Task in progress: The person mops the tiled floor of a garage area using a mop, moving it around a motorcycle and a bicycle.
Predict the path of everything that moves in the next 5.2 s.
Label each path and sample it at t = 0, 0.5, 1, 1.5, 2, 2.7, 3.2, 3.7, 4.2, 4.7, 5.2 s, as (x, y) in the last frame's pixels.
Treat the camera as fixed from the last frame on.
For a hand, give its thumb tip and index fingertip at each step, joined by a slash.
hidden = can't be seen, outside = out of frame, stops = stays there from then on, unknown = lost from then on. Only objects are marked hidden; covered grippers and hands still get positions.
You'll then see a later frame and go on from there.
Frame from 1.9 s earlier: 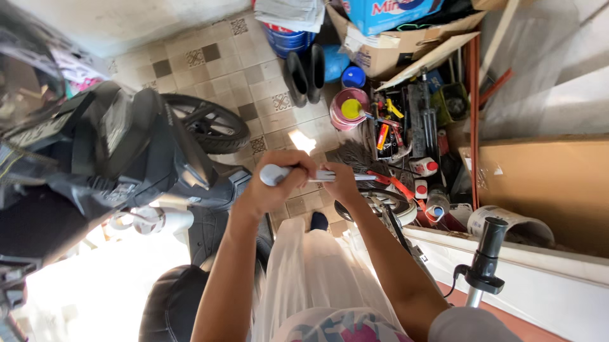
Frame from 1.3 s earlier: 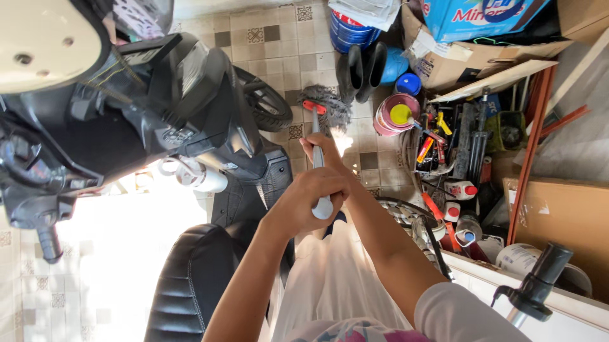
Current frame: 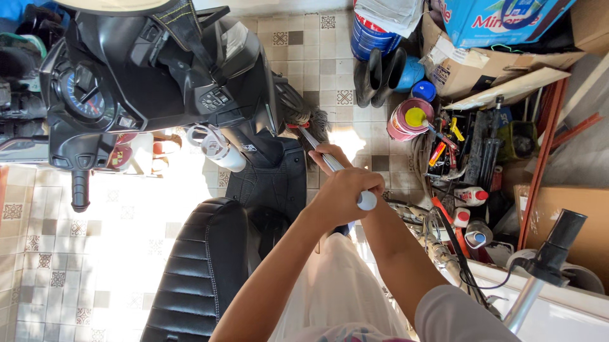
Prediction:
string mop with gray head and silver handle: (327, 159) (367, 195) (324, 204) (354, 222) (376, 224) (347, 313) (363, 333) outside outside outside outside
left hand: (368, 201)/(375, 192) (362, 226)/(368, 223) (310, 216)/(318, 220) (384, 245)/(387, 247) (370, 261)/(375, 265) outside outside outside outside outside outside
right hand: (310, 155)/(319, 149) (356, 184)/(362, 186) (305, 198)/(309, 191) (330, 206)/(328, 203) (364, 205)/(367, 208) (320, 273)/(323, 267) (355, 290)/(358, 299) (285, 309)/(286, 304) (344, 324)/(348, 326) (355, 323)/(362, 334) outside

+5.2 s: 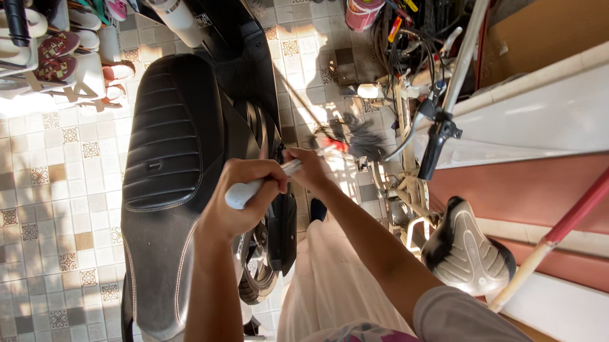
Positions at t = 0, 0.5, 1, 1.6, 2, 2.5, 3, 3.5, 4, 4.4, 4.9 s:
string mop with gray head and silver handle: (293, 166) (306, 204) (318, 229) (301, 251) (355, 289) outside outside outside outside outside outside
left hand: (271, 186)/(280, 189) (311, 254)/(317, 258) (271, 238)/(281, 240) (352, 293)/(357, 295) outside outside outside outside outside outside outside
right hand: (286, 159)/(292, 164) (296, 185)/(301, 193) (312, 217)/(312, 213) (286, 220)/(288, 215) (336, 257)/(340, 262) (298, 305)/(305, 307) (317, 314)/(323, 320) (301, 337)/(306, 339) outside outside outside

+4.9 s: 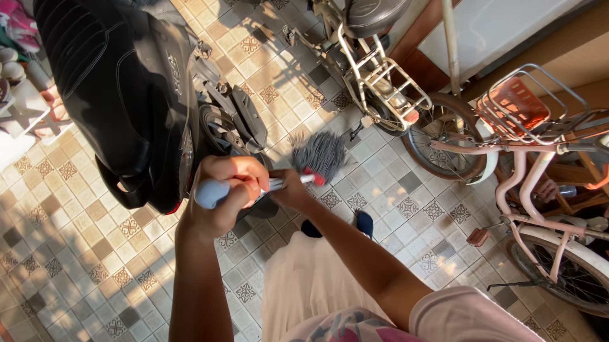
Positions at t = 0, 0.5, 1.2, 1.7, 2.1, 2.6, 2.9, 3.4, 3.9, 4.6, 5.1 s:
string mop with gray head and silver handle: (276, 183) (346, 182) (411, 217) (434, 230) (401, 266) outside (451, 341) (499, 305) (549, 314) (564, 295) (522, 292)
left hand: (251, 186)/(260, 191) (348, 189)/(352, 191) (458, 213)/(457, 217) (484, 278)/(486, 283) (406, 326)/(412, 327) outside outside outside outside outside (539, 324)/(547, 325)
right hand: (267, 190)/(266, 183) (328, 188)/(327, 176) (375, 215)/(375, 210) (394, 217)/(400, 212) (372, 238)/(383, 243) (349, 329)/(347, 323) (405, 301)/(407, 299) (456, 268)/(463, 273) (494, 274)/(495, 278) (511, 255)/(524, 267) (475, 261)/(479, 267)

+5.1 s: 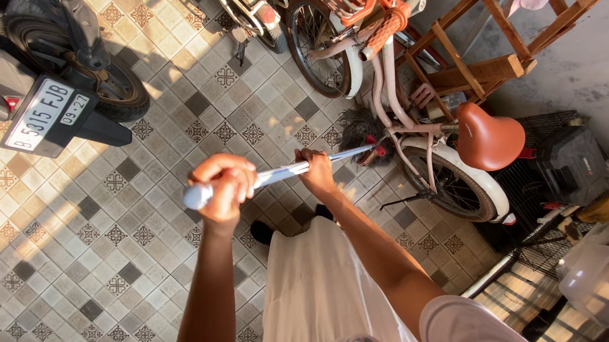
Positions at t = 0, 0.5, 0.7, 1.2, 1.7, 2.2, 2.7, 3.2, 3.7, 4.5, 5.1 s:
string mop with gray head and silver handle: (301, 168) (277, 179) (238, 200) (305, 241) (322, 278) outside outside outside outside outside outside
left hand: (232, 170)/(245, 171) (202, 196)/(214, 205) (185, 224)/(198, 227) (273, 319)/(282, 315) outside outside outside outside outside outside outside
right hand: (295, 156)/(302, 162) (271, 169)/(274, 171) (230, 197)/(226, 189) (291, 231)/(288, 217) (316, 253)/(316, 249) (243, 329)/(237, 319) (386, 312)/(389, 306) (481, 318)/(488, 321) (488, 297)/(491, 304) (478, 314)/(480, 312) (463, 324)/(469, 320)

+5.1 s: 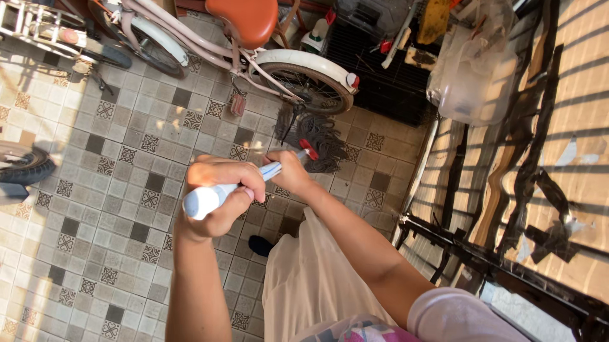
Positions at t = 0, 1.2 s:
string mop with gray head and silver handle: (272, 170) (154, 257)
left hand: (247, 192)/(254, 193) (97, 324)/(107, 320)
right hand: (262, 171)/(271, 166) (159, 245)/(167, 232)

